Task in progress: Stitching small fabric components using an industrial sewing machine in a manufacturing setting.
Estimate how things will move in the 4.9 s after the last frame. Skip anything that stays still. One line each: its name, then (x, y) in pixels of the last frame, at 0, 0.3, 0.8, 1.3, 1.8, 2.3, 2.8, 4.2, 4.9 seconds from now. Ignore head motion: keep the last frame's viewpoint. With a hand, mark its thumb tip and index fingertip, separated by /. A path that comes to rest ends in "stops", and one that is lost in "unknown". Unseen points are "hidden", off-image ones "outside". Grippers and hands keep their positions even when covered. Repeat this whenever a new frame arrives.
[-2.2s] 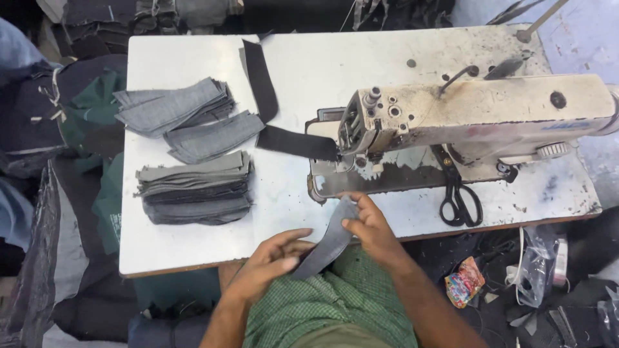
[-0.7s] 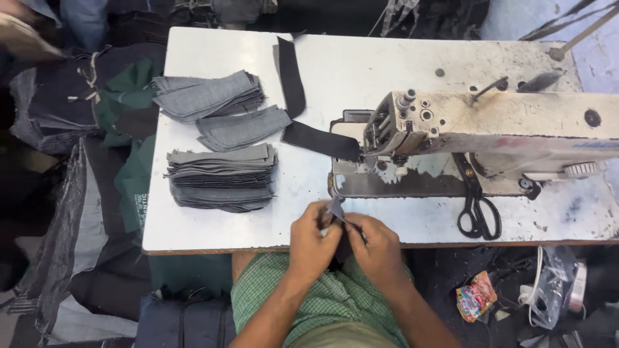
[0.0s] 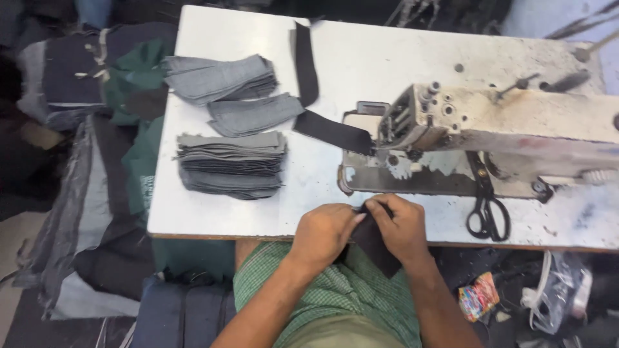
dark curved denim piece: (373, 240) (373, 237) (363, 230) (363, 241) (370, 247) (375, 245) (367, 224) (362, 244) (362, 245)
left hand: (361, 217)/(351, 220) (353, 205)/(361, 220) (345, 194)/(357, 197) (354, 213)/(360, 219) (364, 222)/(364, 218) (365, 218)/(366, 219) (363, 216)/(357, 211) (362, 225)/(358, 226) (357, 220)/(356, 216)
right hand: (373, 201)/(374, 197) (375, 200)/(371, 207) (377, 209)/(366, 210) (378, 226)/(375, 213) (378, 220)/(378, 219) (372, 224)/(370, 222) (373, 227)/(373, 217) (365, 231)/(363, 232) (365, 227)/(359, 229)

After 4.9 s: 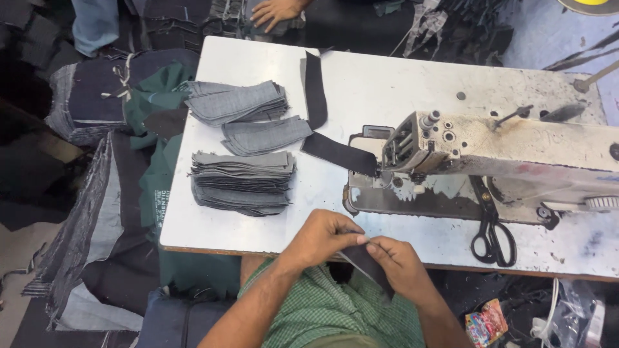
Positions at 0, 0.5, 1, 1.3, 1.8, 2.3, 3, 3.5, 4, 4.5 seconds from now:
dark curved denim piece: (367, 265) (366, 237) (367, 223) (364, 230) (366, 223) (368, 219) (369, 198) (371, 204) (371, 199) (369, 198)
left hand: (361, 239)/(361, 236) (363, 210)/(366, 210) (374, 192)/(376, 189) (370, 203)/(371, 199) (364, 210)/(373, 193) (367, 203)/(373, 186) (372, 233)/(372, 217) (370, 249)/(367, 227) (364, 233)/(362, 225) (365, 234)/(357, 232)
right hand: (369, 247)/(364, 248) (374, 235)/(372, 228) (373, 234)/(381, 210) (371, 234)/(375, 215) (385, 198)/(379, 181) (384, 199)/(377, 181) (391, 207)/(389, 192) (384, 200)/(377, 184) (383, 195)/(377, 184) (382, 215)/(375, 206)

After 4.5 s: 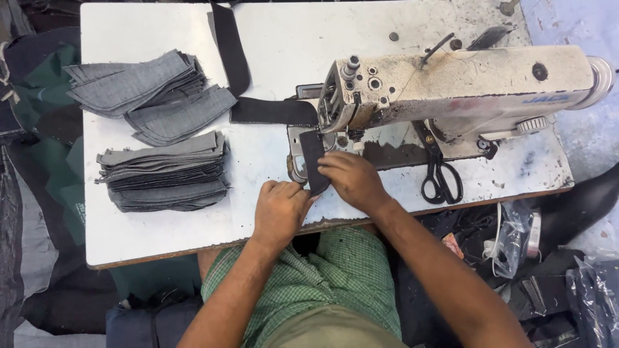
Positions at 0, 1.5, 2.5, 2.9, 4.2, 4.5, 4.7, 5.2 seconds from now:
dark curved denim piece: (313, 162) (304, 138) (294, 121) (288, 117) (310, 96) stops
dark curved denim piece: hidden hidden hidden hidden (175, 144) (184, 151) stops
left hand: (315, 200)/(306, 200) (304, 182)/(308, 167) (303, 163)/(302, 141) (309, 157)/(304, 134) (177, 148)/(171, 150) (185, 155)/(185, 151) (185, 162)/(191, 155) (181, 151)/(183, 155)
right hand: (330, 177)/(321, 169) (326, 198)/(314, 179) (324, 158)/(311, 142) (323, 156)/(314, 139) (319, 166)/(320, 148) stops

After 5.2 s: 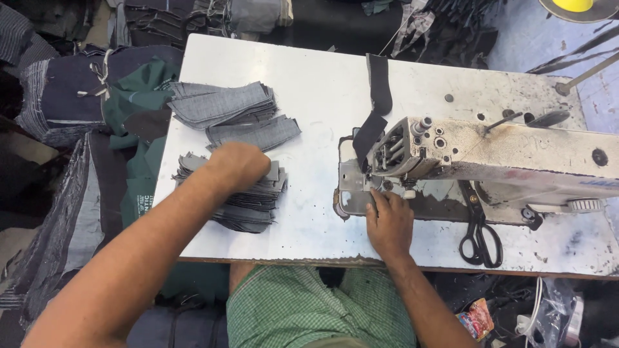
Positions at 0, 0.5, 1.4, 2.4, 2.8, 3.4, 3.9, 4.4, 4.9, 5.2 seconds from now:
dark curved denim piece: (253, 170) (280, 140) (351, 231) (358, 239) (368, 240) (368, 266) (358, 251) (348, 273) (363, 271) (362, 260)
left hand: (250, 169)/(249, 172) (265, 154)/(260, 123) (345, 245)/(354, 241) (355, 250)/(351, 221) (350, 230)/(358, 209) (352, 243)/(355, 237) (344, 217)/(359, 222) (331, 223)/(342, 231) (349, 239)/(350, 231) (352, 223)/(349, 219)
right hand: (369, 208)/(374, 191) (366, 221)/(371, 203) (356, 251)/(360, 233) (364, 242)/(363, 228) (383, 233)/(379, 221) (374, 228)/(376, 226) (371, 223)/(358, 224) (363, 254)/(356, 244) (365, 245)/(363, 239) (364, 246)/(359, 234)

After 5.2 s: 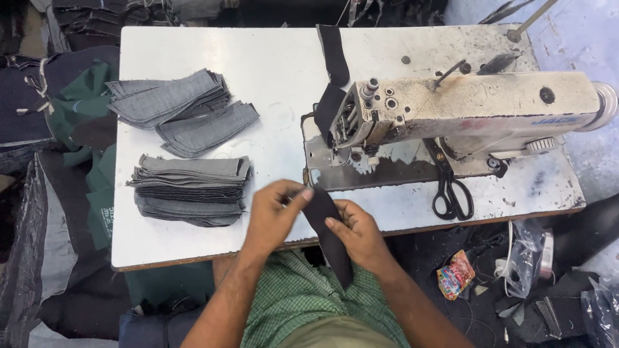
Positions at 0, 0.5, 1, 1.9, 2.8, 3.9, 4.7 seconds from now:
dark curved denim piece: (328, 232) (336, 228) (323, 234) (324, 245) (333, 225) (329, 209) (324, 197)
left hand: (311, 198)/(309, 194) (333, 270)/(325, 264) (328, 214)/(317, 197) (320, 229)/(317, 230) (320, 207)/(326, 205) (328, 183)/(331, 174) (313, 178)/(324, 165)
right hand: (329, 219)/(324, 208) (348, 210)/(335, 199) (325, 230)/(327, 190) (331, 229)/(328, 234) (332, 216)/(333, 212) (331, 204)/(331, 186) (339, 171)/(329, 154)

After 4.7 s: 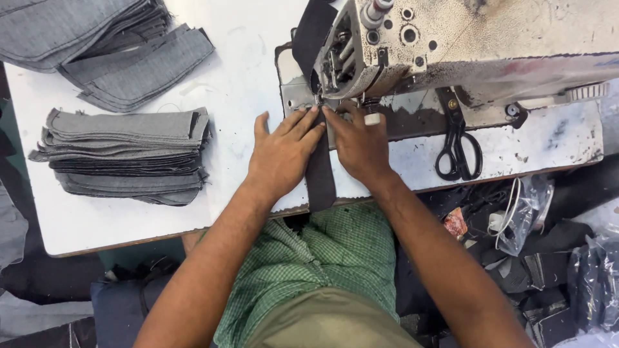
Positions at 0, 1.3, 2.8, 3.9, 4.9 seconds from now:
dark curved denim piece: (319, 166) (316, 143) (314, 136) (306, 90) (270, 62)
left hand: (305, 144)/(319, 125) (316, 199)/(315, 188) (318, 193)/(320, 175) (302, 155)/(311, 145) (304, 136)/(304, 107)
right hand: (337, 131)/(326, 109) (339, 144)/(329, 122) (341, 209)/(329, 192) (331, 174)/(321, 150) (325, 133)/(315, 111)

